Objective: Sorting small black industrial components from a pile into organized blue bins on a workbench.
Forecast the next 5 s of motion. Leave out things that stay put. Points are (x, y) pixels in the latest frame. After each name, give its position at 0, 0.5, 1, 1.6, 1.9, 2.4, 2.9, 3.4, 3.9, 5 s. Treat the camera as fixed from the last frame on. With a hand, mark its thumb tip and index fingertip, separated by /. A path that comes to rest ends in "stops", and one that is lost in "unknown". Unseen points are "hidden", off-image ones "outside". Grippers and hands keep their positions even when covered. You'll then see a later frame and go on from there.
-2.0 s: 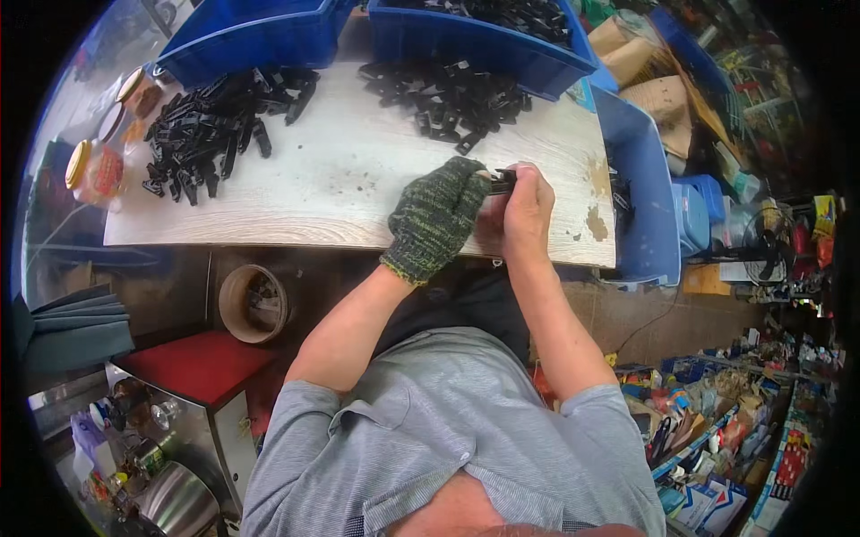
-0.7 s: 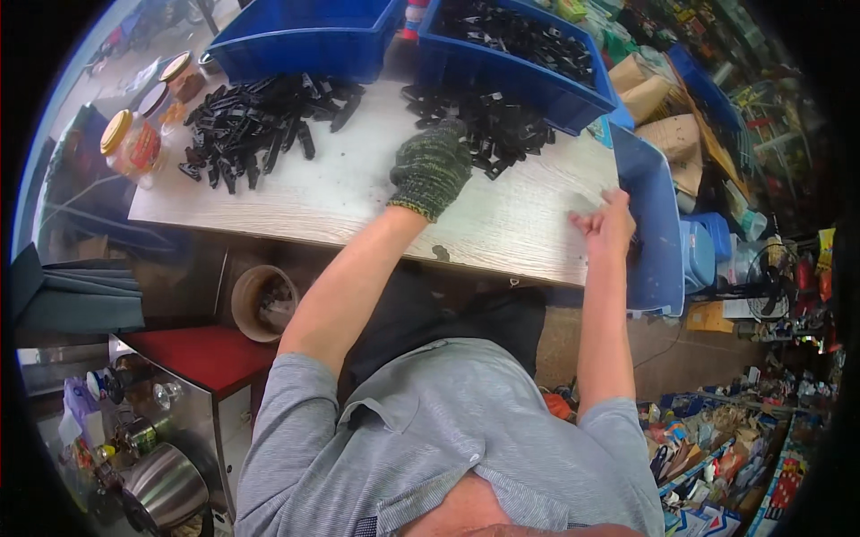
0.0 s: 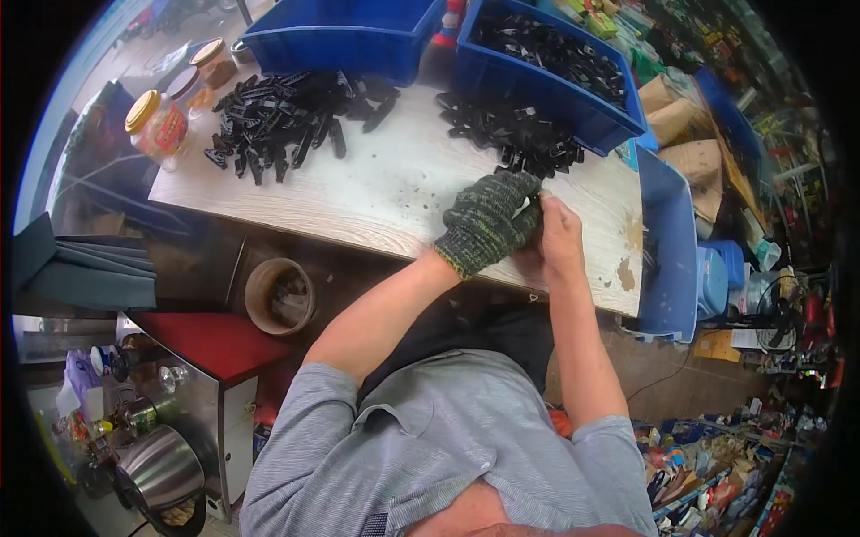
long black plastic clip piece: hidden (392, 112) (464, 153) (523, 211) (536, 221) (601, 204) hidden hidden hidden hidden
short black plastic clip piece: (536, 199) (535, 204) (539, 204) (535, 204) (538, 215) (610, 208) hidden hidden hidden hidden
short black plastic clip piece: hidden hidden hidden hidden hidden hidden hidden (525, 184) (524, 202) (525, 203)
left hand: (534, 211)/(533, 181) (388, 125)/(376, 114) (436, 162)/(434, 156) (507, 200)/(508, 198) (530, 213)/(527, 200) (503, 172)/(506, 159) (498, 192)/(500, 173) (517, 189)/(516, 172) (354, 144)/(359, 111) (394, 137)/(403, 122)
right hand: (542, 187)/(525, 205) (549, 193)/(537, 215) (552, 196)/(538, 215) (552, 200)/(542, 217) (548, 207)/(541, 227) (619, 204)/(606, 214) (601, 199)/(590, 202) (531, 188)/(523, 192) (533, 189)/(524, 207) (537, 191)/(526, 207)

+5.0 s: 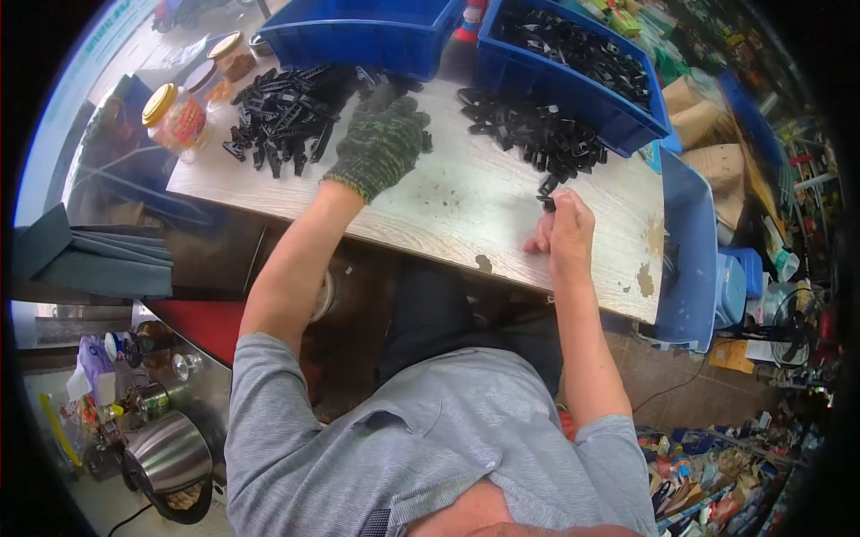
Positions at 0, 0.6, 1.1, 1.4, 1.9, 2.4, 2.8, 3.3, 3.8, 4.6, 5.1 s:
long black plastic clip piece: (425, 141) (467, 153) (532, 208) (536, 206) (556, 211) (659, 217) hidden hidden hidden hidden hidden
short black plastic clip piece: (547, 203) (546, 200) (551, 200) (548, 201) (560, 209) (663, 225) hidden hidden hidden hidden hidden
long black plastic clip piece: hidden hidden (384, 127) (384, 127) (384, 127) (418, 130) (445, 133) (447, 143) (448, 155) (542, 213) (546, 209)
short black plastic clip piece: (548, 184) (548, 184) (548, 184) (548, 184) (548, 184) (548, 184) (548, 184) (554, 187) (554, 192) (554, 201) (550, 203)
left hand: (415, 131)/(425, 116) (454, 152)/(444, 147) (512, 209)/(515, 196) (518, 199)/(522, 186) (531, 209)/(536, 185) (405, 148)/(413, 129) (429, 145)/(440, 132) (480, 180)/(487, 157) (529, 217)/(522, 205) (516, 219)/(526, 205) (533, 208)/(535, 190)
right hand: (560, 191)/(548, 207) (559, 189)/(550, 209) (564, 187)/(548, 203) (566, 188)/(547, 201) (571, 198)/(564, 218) (681, 218)/(663, 222) (569, 171)/(572, 194) (554, 175)/(558, 195) (538, 186)/(536, 209) (567, 193)/(552, 207) (562, 195)/(552, 213)

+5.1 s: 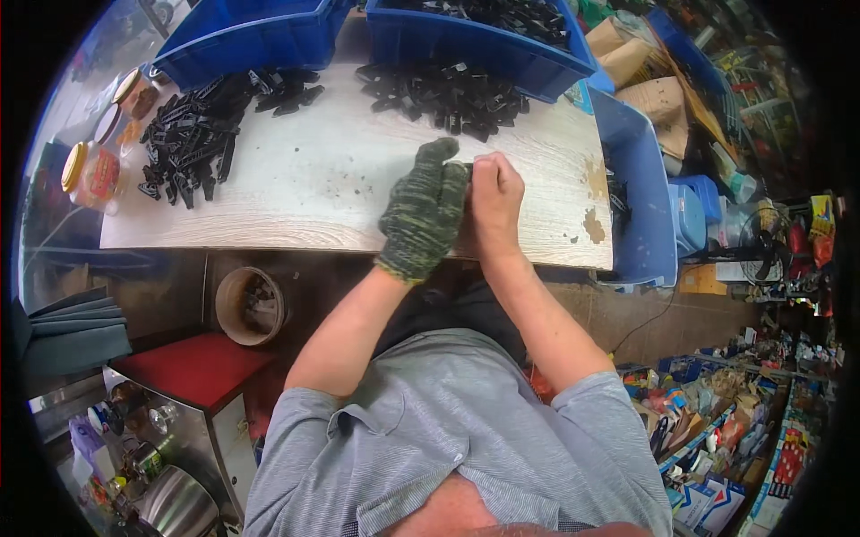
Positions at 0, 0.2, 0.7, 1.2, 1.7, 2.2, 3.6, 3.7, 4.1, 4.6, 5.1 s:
long black plastic clip piece: (469, 175) (477, 175) (564, 149) (580, 162) stops
short black plastic clip piece: (470, 168) (479, 169) (573, 151) (583, 162) stops
long black plastic clip piece: hidden hidden hidden hidden hidden hidden (340, 108) (338, 108) (349, 126) (458, 162) (529, 152)
short black plastic clip piece: hidden hidden hidden hidden hidden (444, 146) (458, 152) (457, 151) (460, 149) (465, 150) (535, 148)
left hand: (455, 176)/(454, 156) (462, 170)/(461, 146) (416, 111)/(409, 91) (431, 129)/(438, 107) (445, 149)/(452, 120) (438, 137)/(429, 105) (333, 120)/(331, 108) (338, 121)/(334, 110) (349, 136)/(339, 129) (434, 165)/(437, 154) (458, 167)/(452, 142)
right hand: (485, 156)/(477, 177) (487, 158)/(485, 182) (588, 149)/(573, 165) (589, 146)/(582, 157) (463, 136)/(462, 143) (449, 134)/(441, 144) (470, 136)/(460, 154) (470, 136)/(460, 155) (478, 136)/(462, 152) (482, 139)/(465, 151) (481, 142)/(472, 160)

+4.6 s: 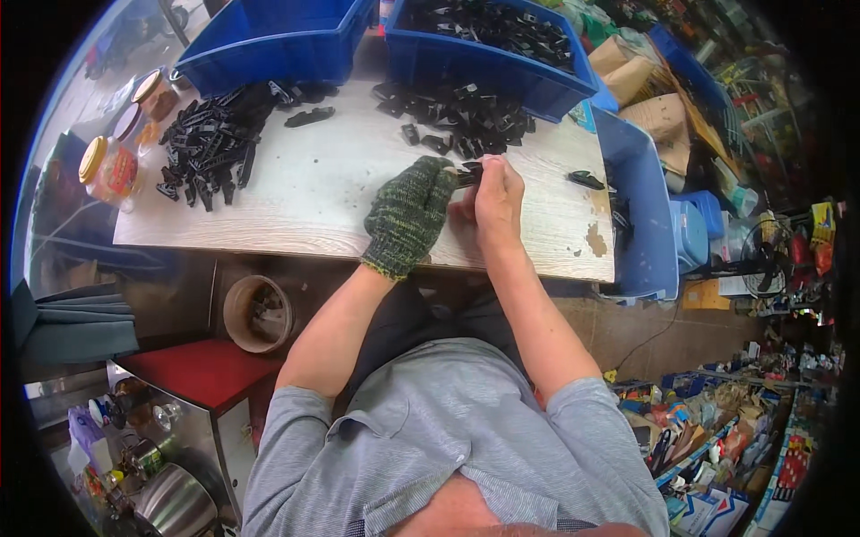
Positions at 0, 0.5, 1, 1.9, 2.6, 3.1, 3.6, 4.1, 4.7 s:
long black plastic clip piece: (586, 180) (586, 180) (586, 180) (589, 197) hidden hidden hidden hidden hidden
short black plastic clip piece: (590, 180) (590, 180) (590, 180) (591, 198) hidden hidden hidden hidden hidden
long black plastic clip piece: (466, 177) (532, 168) (576, 164) hidden (596, 192) stops
short black plastic clip piece: (473, 166) (538, 165) (586, 166) hidden hidden hidden hidden hidden hidden
left hand: (443, 180)/(446, 170) (466, 183)/(460, 159) (407, 141)/(412, 118) (402, 157)/(405, 138) (425, 145)/(420, 149) (440, 146)/(442, 154) (447, 162)/(450, 166) (438, 162)/(440, 170) (316, 121)/(310, 117)
right hand: (488, 157)/(472, 167) (487, 159)/(479, 176) (601, 163)/(585, 172) (586, 175)/(589, 182) (472, 161)/(476, 158) (449, 160)/(448, 165) (456, 158)/(462, 173) (456, 156)/(458, 172) (468, 160)/(458, 175)

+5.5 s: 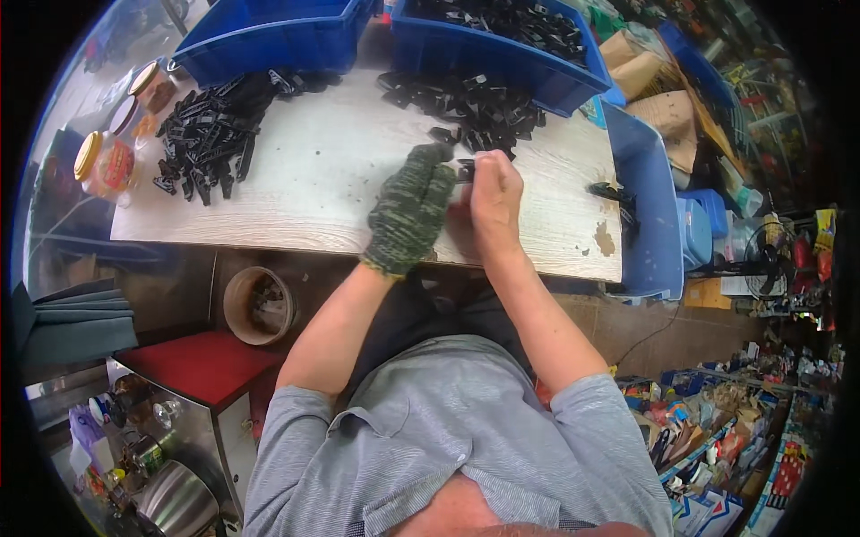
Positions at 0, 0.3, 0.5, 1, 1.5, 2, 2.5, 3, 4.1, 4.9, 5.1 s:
long black plastic clip piece: (461, 176) (472, 179) (463, 179) (475, 179) (558, 168) hidden hidden hidden hidden hidden hidden
short black plastic clip piece: (468, 164) (477, 167) (474, 169) (477, 172) (568, 168) hidden hidden hidden hidden hidden hidden
long black plastic clip piece: hidden hidden hidden hidden hidden hidden hidden hidden (301, 149) (484, 198) (484, 190)
left hand: (451, 178)/(449, 158) (448, 177)/(446, 150) (440, 172)/(440, 150) (458, 175)/(456, 151) (439, 144)/(445, 129) (431, 143)/(438, 132) (475, 165)/(479, 150) (466, 187)/(453, 154) (299, 167)/(296, 159) (468, 192)/(468, 185) (467, 191)/(467, 178)
right hand: (488, 155)/(470, 168) (493, 155)/(480, 171) (490, 155)/(479, 176) (491, 160)/(481, 180) (579, 162)/(564, 172) (659, 192)/(648, 202) (496, 158)/(491, 168) (489, 163)/(479, 182) (499, 160)/(487, 181) (510, 168)/(488, 182) (504, 171)/(488, 187)

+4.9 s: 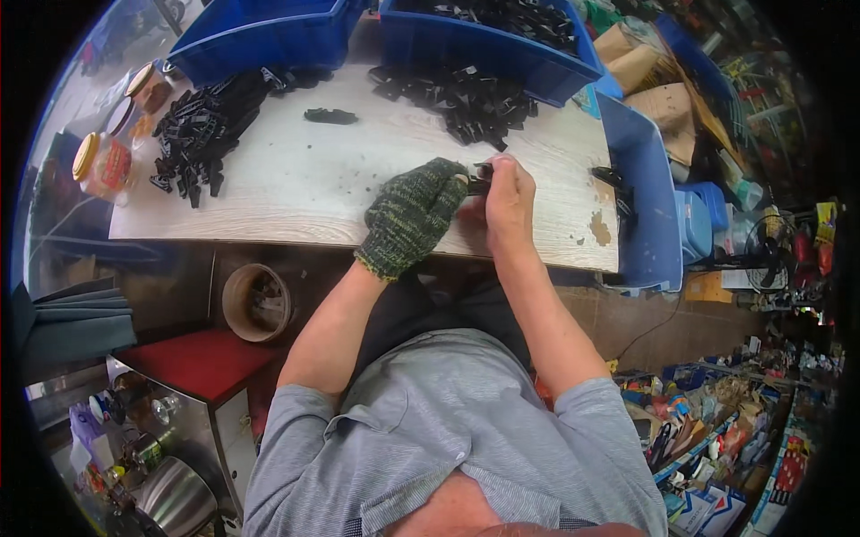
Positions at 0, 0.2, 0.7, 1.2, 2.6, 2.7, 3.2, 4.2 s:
long black plastic clip piece: (476, 187) (476, 178) (474, 178) (492, 168) hidden hidden hidden hidden
short black plastic clip piece: (484, 169) (481, 168) (485, 168) (506, 168) hidden hidden hidden hidden
long black plastic clip piece: (331, 117) (331, 117) (331, 117) (331, 117) (331, 117) (331, 117) (331, 117) (377, 124)
short black plastic clip piece: hidden hidden hidden hidden (499, 141) (497, 144) (494, 147) (487, 162)
left hand: (459, 181)/(460, 173) (458, 179)/(458, 166) (455, 169)/(452, 153) (416, 144)/(409, 119) (414, 158)/(412, 137) (432, 160)/(428, 138) (483, 164)/(479, 141) (378, 136)/(365, 119)
right hand: (502, 157)/(480, 171) (496, 160)/(480, 176) (498, 160)/(493, 188) (519, 160)/(508, 176) (498, 138)/(501, 150) (498, 140)/(499, 152) (493, 152)/(492, 170) (500, 148)/(490, 170)

